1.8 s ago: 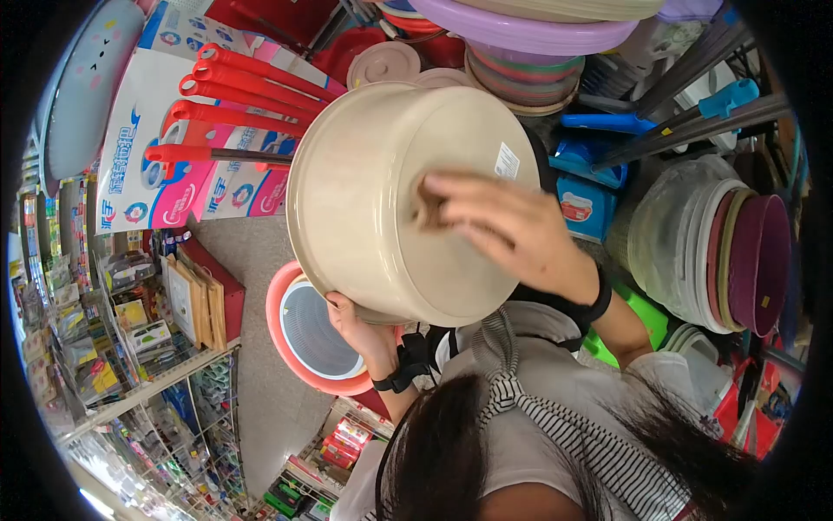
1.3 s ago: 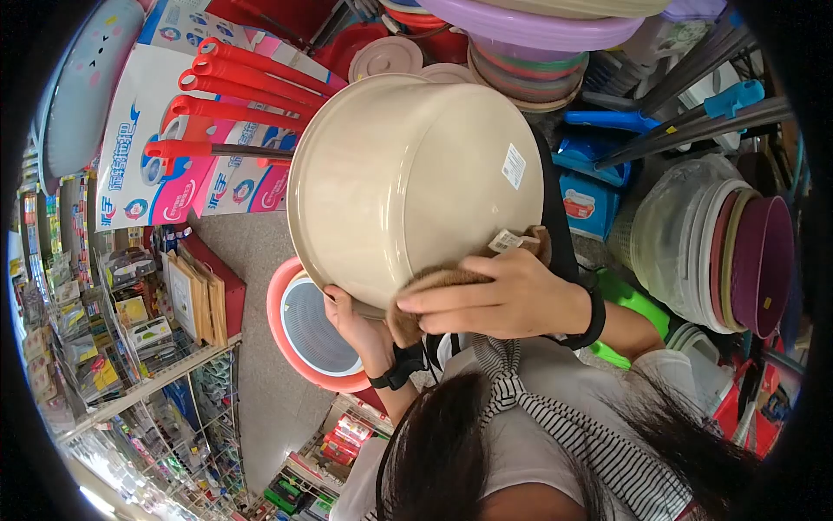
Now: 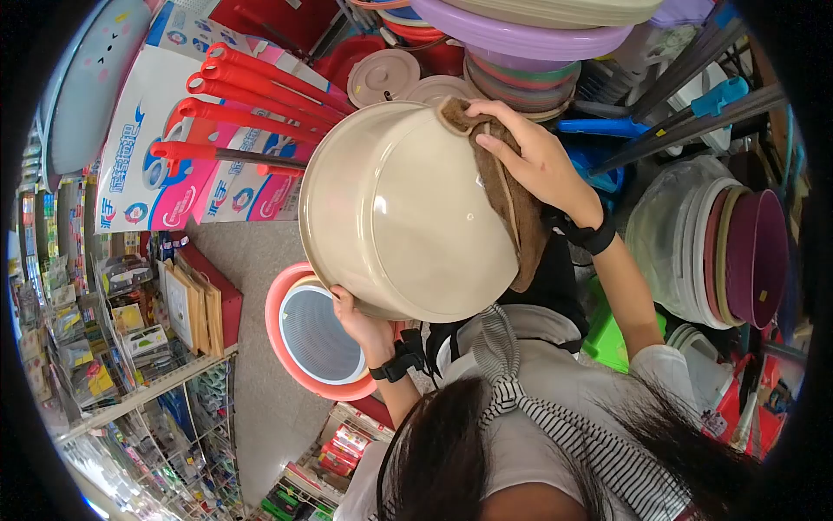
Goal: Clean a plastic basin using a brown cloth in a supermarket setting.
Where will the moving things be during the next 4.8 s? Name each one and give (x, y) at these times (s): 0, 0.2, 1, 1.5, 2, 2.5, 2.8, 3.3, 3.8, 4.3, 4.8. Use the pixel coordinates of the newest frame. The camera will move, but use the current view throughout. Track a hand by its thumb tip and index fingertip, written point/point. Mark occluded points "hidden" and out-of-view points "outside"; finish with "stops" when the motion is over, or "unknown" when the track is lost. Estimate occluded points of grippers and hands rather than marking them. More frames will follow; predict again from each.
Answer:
brown cloth: (502, 182) (524, 189) (485, 174) (501, 198) (491, 167) (533, 210) (503, 206) (439, 165) (424, 196) (420, 230) (428, 263)
left hand: (331, 283)/(339, 263) (329, 280)/(339, 260) (324, 272)/(333, 255) (325, 273)/(335, 254) (324, 271)/(333, 252) (328, 265)/(341, 247) (326, 262)/(337, 244) (333, 269)/(338, 251) stops
right hand: (483, 138)/(473, 109) (507, 141)/(500, 115) (497, 192)/(494, 167) (507, 208)/(503, 188) (501, 188)/(492, 168) (524, 158)/(524, 136) (519, 221)/(514, 198) (477, 173)/(463, 145) (459, 204)/(435, 177) (465, 233)/(434, 217) (432, 289)/(397, 278)

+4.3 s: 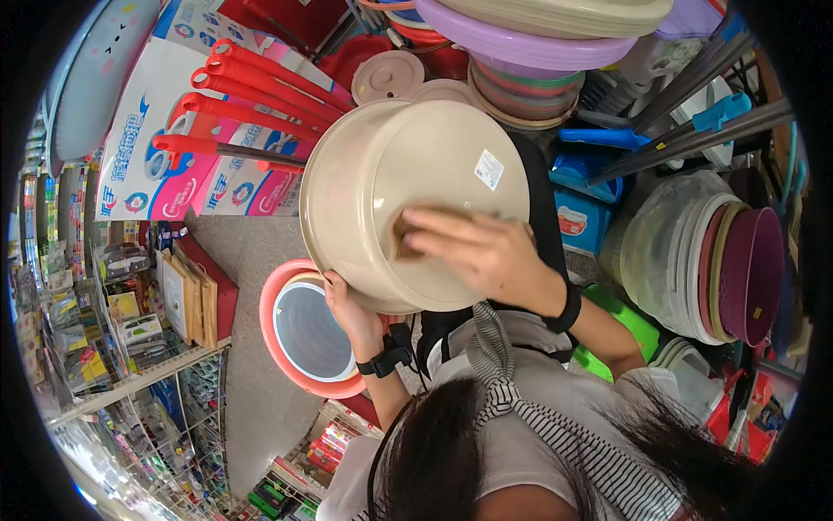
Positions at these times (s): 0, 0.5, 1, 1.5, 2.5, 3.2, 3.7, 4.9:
brown cloth: (411, 233) (418, 266) (475, 270) (485, 241) (511, 205) (455, 262) (442, 232) (409, 244)
right hand: (456, 238)/(425, 221) (421, 292)/(387, 280) (497, 283)/(470, 279) (508, 252)/(485, 237) (526, 218)/(514, 194) (479, 289)/(451, 275) (466, 246)/(441, 228) (443, 261)/(410, 249)

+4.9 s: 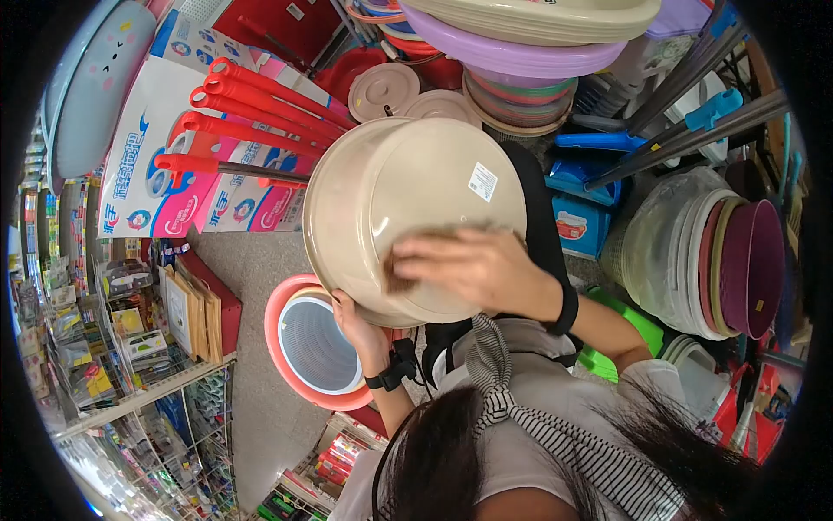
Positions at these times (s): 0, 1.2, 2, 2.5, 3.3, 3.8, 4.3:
beige plastic basin: (414, 220) (394, 208) (401, 213) (417, 207) (445, 211) (427, 209) (412, 209)
brown cloth: (410, 258) (504, 202) (455, 236) (508, 255) (589, 182) (548, 242) (532, 244)
left hand: (332, 285)/(338, 266) (323, 344)/(329, 313) (380, 324)/(377, 320) (413, 313)/(417, 298) (459, 317)/(464, 314) (447, 307)/(450, 307) (411, 312)/(406, 308)
right hand: (444, 274)/(411, 263) (527, 221)/(509, 189) (480, 245)/(457, 224) (502, 266)/(493, 252) (601, 178)/(597, 158) (558, 223)/(554, 209) (536, 212)/(531, 196)

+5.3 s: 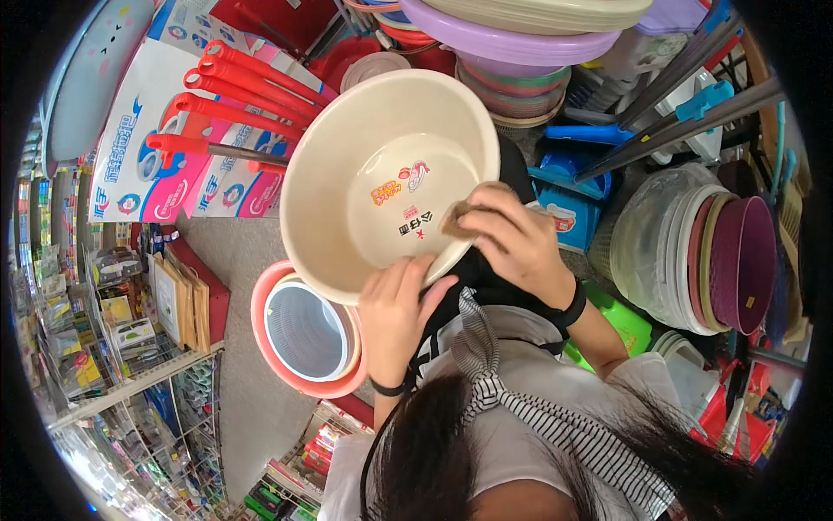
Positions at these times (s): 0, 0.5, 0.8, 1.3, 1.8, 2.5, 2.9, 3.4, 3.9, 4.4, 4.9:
beige plastic basin: (391, 186) (387, 189) (388, 183) (388, 181) (389, 179) (385, 169) (392, 174) stops
brown cloth: (463, 221) (473, 236) (478, 230) (465, 239) (487, 209) (475, 223) (493, 211) (489, 217) (473, 245) (471, 257) (480, 245)
left hand: (450, 276)/(427, 255) (438, 275)/(435, 247) (436, 282)/(440, 253) (426, 284)/(424, 260) (424, 283)/(421, 261) (417, 275)/(412, 253) (436, 282)/(422, 263) (428, 284)/(410, 267) (420, 287)/(401, 271) (417, 289)/(397, 272) (404, 295)/(387, 276)
right hand: (474, 231)/(468, 215) (470, 242)/(465, 228) (492, 237)/(480, 221) (480, 247)/(465, 223) (498, 216)/(491, 192) (485, 228)/(473, 212) (503, 218)/(492, 194) (509, 211)/(496, 189) (494, 232)/(482, 213) (485, 250)/(470, 235) (488, 255)/(471, 238)

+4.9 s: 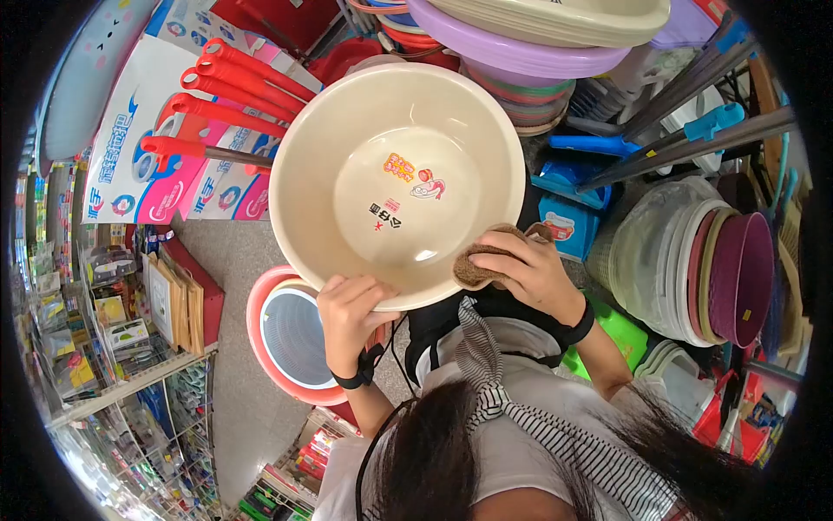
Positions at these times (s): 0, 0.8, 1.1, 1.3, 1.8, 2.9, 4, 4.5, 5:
brown cloth: (484, 260) (504, 236) (497, 242) (500, 241) (486, 265) (487, 256) (490, 254) (515, 226) (511, 225)
left hand: (405, 309)/(388, 289) (413, 308)/(425, 290) (396, 309)/(408, 293) (390, 304)/(401, 290) (436, 302)/(436, 285) (447, 293)/(447, 275) (406, 298)/(408, 289) (427, 298)/(430, 290) (415, 310)/(422, 295)
right hand: (491, 271)/(476, 254) (509, 261)/(508, 212) (498, 273)/(486, 239) (508, 247)/(497, 222) (492, 271)/(477, 258) (495, 257)/(481, 240) (484, 270)/(481, 237) (524, 206)/(501, 187) (511, 226)/(498, 196)

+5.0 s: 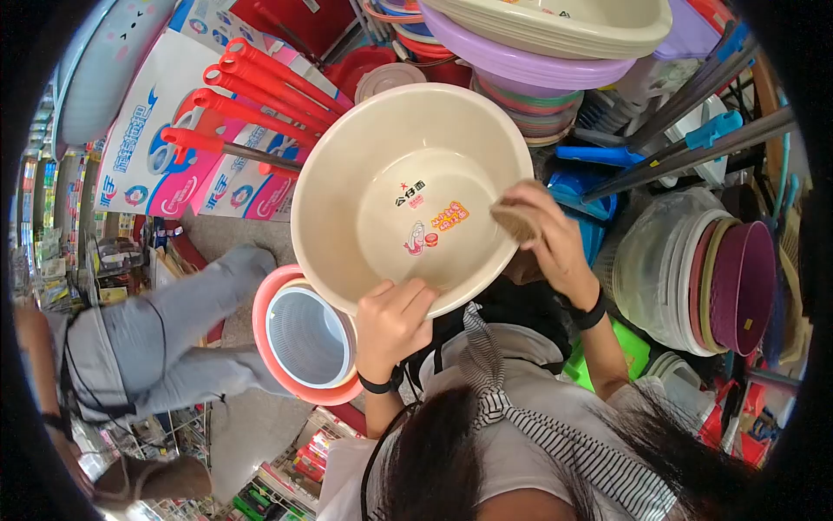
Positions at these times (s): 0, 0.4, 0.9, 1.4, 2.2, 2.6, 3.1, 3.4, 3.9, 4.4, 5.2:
beige plastic basin: (413, 201) (411, 204) (411, 207) (412, 205) (407, 200) (410, 210) (409, 205) (412, 180) (409, 201) (424, 199) (416, 206)
brown cloth: (518, 228) (492, 277) (523, 225) (528, 217) (490, 253) (529, 201) (524, 202) (504, 253) (513, 228) (556, 246) (553, 303)
left hand: (423, 309)/(431, 294) (428, 315)/(436, 296) (420, 317)/(428, 303) (422, 317)/(428, 304) (441, 300)/(448, 280) (444, 312)/(456, 295) (437, 317)/(444, 299) (451, 293)/(451, 274) (409, 317)/(424, 298) (419, 316)/(431, 305) (399, 320)/(330, 279)
right hand: (518, 229)/(506, 199) (494, 290)/(479, 264) (523, 228)/(512, 198) (523, 225)/(512, 187) (488, 262)/(493, 234) (532, 200)/(518, 174) (526, 200)/(516, 174) (496, 260)/(501, 237) (515, 237)/(508, 207) (551, 189)/(536, 183) (530, 273)/(537, 229)

